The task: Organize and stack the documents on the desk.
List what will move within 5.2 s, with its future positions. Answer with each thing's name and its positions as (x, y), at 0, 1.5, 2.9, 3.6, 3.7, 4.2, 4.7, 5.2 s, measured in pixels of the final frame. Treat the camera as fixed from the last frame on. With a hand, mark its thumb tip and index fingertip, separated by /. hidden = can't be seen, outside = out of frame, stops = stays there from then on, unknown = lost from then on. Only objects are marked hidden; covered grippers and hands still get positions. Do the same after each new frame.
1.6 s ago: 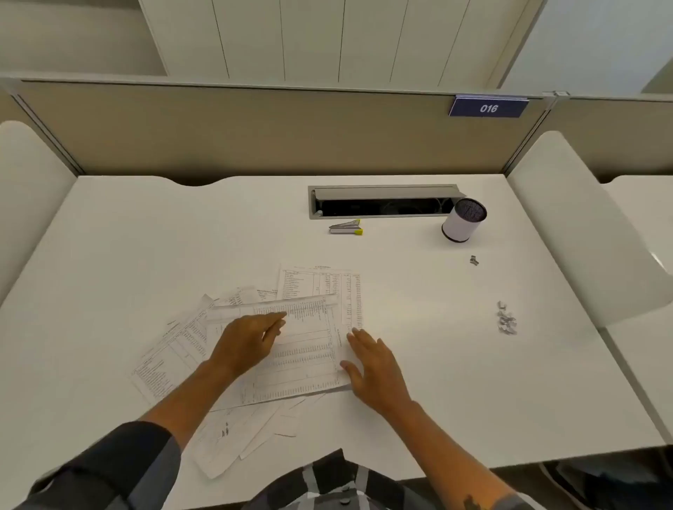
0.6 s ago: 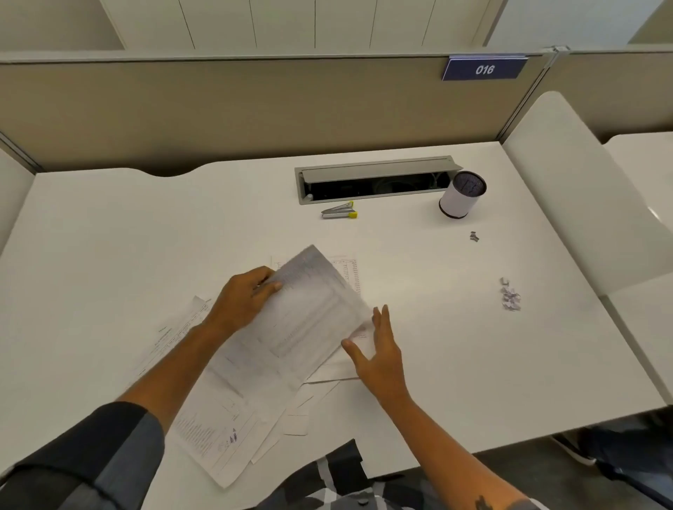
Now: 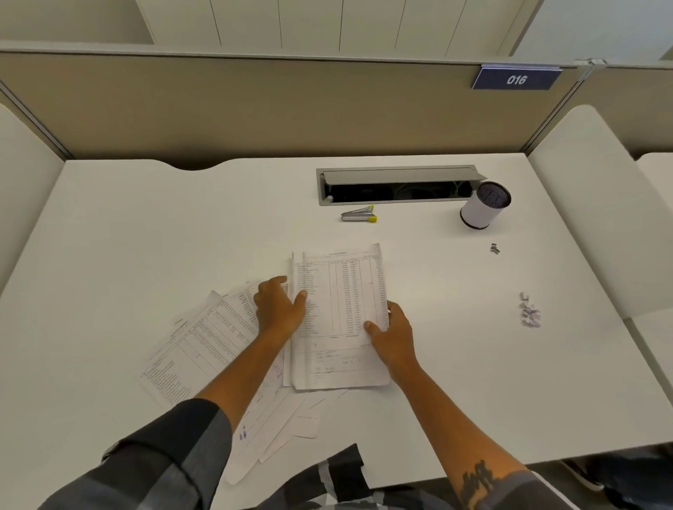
stack of printed documents: (336, 318) (244, 361) (237, 374) (267, 356) (256, 362) (247, 369) (253, 378) (310, 364)
left hand: (305, 292)/(286, 281) (198, 361)/(191, 356) (181, 375)/(177, 367) (228, 362)/(212, 349) (217, 365)/(200, 359) (222, 358)/(185, 362) (204, 375)/(188, 358) (276, 347)/(257, 331)
right hand: (367, 322)/(379, 305) (264, 336)/(271, 317) (259, 343)/(276, 323) (294, 324)/(296, 312) (281, 329)/(283, 311) (269, 347)/(279, 315) (271, 339)/(273, 327) (338, 340)/(338, 330)

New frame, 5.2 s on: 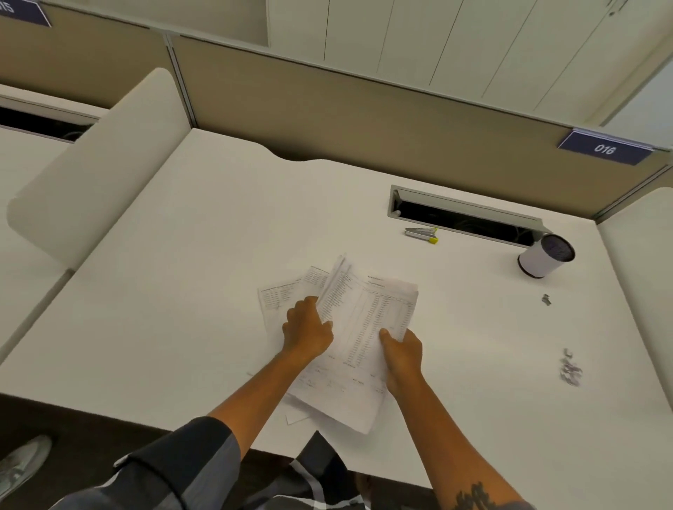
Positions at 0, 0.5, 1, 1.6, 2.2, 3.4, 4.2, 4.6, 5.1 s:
stack of printed documents: (354, 345) (339, 343) (339, 342) (363, 320) (390, 329) (376, 309) (421, 295) (421, 319) (428, 312)
left hand: (330, 320)/(316, 302) (319, 321)/(296, 300) (322, 318)/(307, 307) (334, 308)/(327, 295) (292, 325)/(269, 295) (354, 290)/(345, 265) (381, 284)/(376, 256) (385, 314)/(377, 294) (391, 321)/(387, 303)
right hand: (384, 331)/(386, 324) (369, 336)/(383, 322) (366, 339)/(380, 320) (388, 324)/(396, 317) (418, 330)/(423, 324) (402, 307)/(413, 299) (454, 311)/(466, 296) (454, 330)/(461, 317) (466, 321)/(469, 313)

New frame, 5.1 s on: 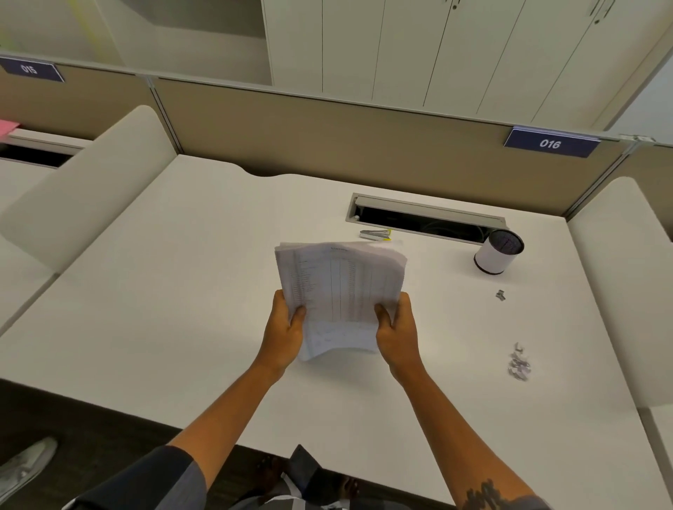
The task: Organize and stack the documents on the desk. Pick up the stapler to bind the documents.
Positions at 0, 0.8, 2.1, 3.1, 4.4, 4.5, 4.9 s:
stack of printed documents: (341, 298) (339, 308) (334, 319) (328, 311) (305, 281) (304, 281) (302, 289)
small silver and yellow stapler: (375, 236) (375, 236) (360, 252) (322, 380) (296, 347) (295, 346) (293, 343)
left hand: (303, 306)/(299, 289) (278, 316)/(284, 317) (280, 348)/(286, 340) (289, 351)/(290, 339) (281, 323)/(279, 312) stops
right hand: (380, 306)/(383, 298) (363, 282)/(354, 275) (368, 245)/(366, 245) (319, 391)/(314, 383) (292, 324)/(282, 338) (291, 322)/(281, 337) (288, 321)/(278, 340)

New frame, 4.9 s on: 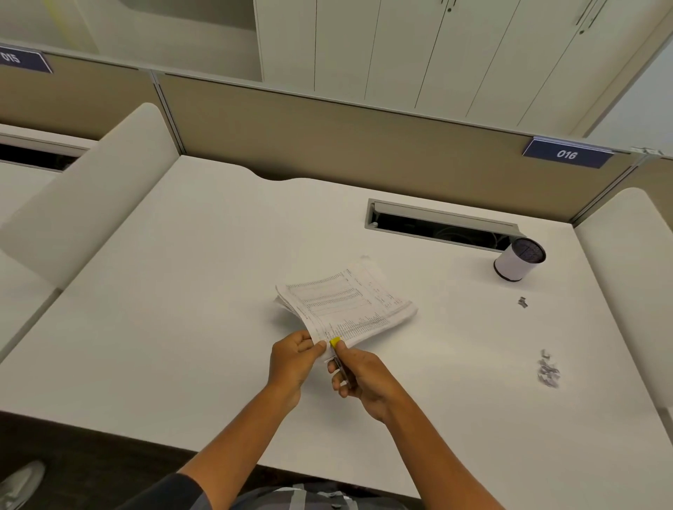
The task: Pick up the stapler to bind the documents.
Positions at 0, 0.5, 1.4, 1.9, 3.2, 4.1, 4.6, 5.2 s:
stack of printed documents: (345, 304) (347, 306) (348, 308) (347, 309) (348, 306) (346, 309) (340, 313) (367, 319)
small silver and yellow stapler: (342, 362) (341, 366) (343, 372) (342, 373) (342, 364) (388, 347) (429, 329) (476, 356)
left hand: (327, 341)/(322, 331) (323, 342)/(323, 334) (338, 340)/(340, 343) (337, 340)/(339, 342) (329, 331)/(340, 343) (326, 323)/(331, 326) (341, 322)/(346, 309) (358, 326)/(345, 257)
right hand: (336, 339)/(324, 359) (336, 345)/(324, 361) (335, 347)/(325, 367) (334, 348)/(325, 369) (334, 342)/(328, 366) (375, 338)/(371, 358) (390, 338)/(403, 321) (417, 336)/(424, 308)

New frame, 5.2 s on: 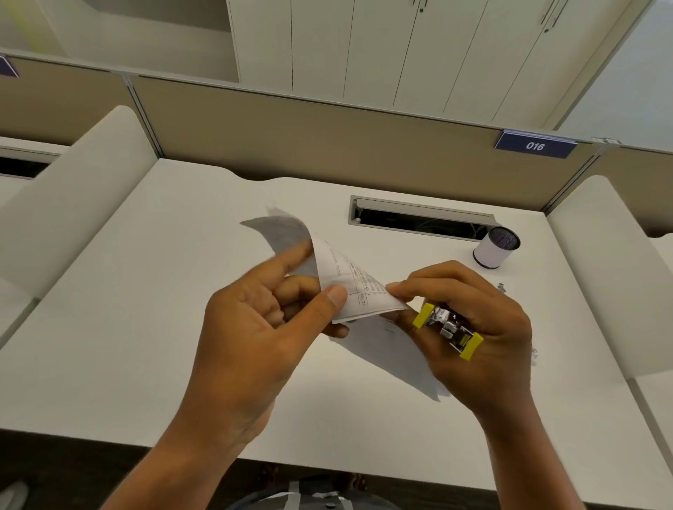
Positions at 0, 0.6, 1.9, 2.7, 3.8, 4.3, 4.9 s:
stack of printed documents: (347, 300) (374, 378) (335, 326) (338, 284) (348, 311) stops
small silver and yellow stapler: (449, 328) (479, 313) (416, 289) (418, 292) (369, 352) (359, 382) (352, 385)
left hand: (338, 303)/(324, 241) (325, 250)/(353, 254) (325, 295)/(321, 260) (351, 287)/(341, 248) (330, 372)/(320, 350) (325, 377)/(321, 361) (332, 383)/(330, 357)
right hand: (395, 313)/(400, 287) (410, 297)/(396, 301) (391, 279)/(379, 295) (409, 293)/(405, 287) (368, 350)/(369, 359) (362, 366)/(357, 382) (346, 384)/(354, 375)

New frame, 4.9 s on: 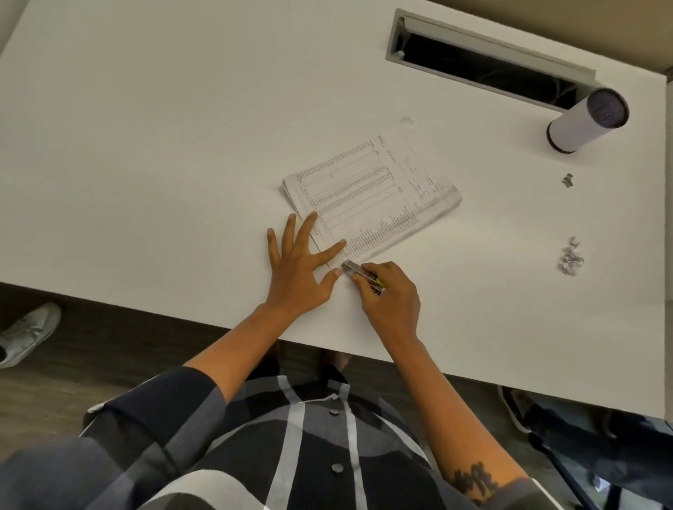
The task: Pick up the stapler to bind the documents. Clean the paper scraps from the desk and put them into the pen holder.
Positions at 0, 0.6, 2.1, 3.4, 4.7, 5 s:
small silver and yellow stapler: (364, 277) (354, 276) (347, 270) (419, 250) stops
right hand: (357, 274)/(367, 265) (351, 273)/(356, 265) (357, 268)/(356, 262) (350, 261)/(350, 257) (370, 252)/(364, 239) (452, 216)/(440, 210)

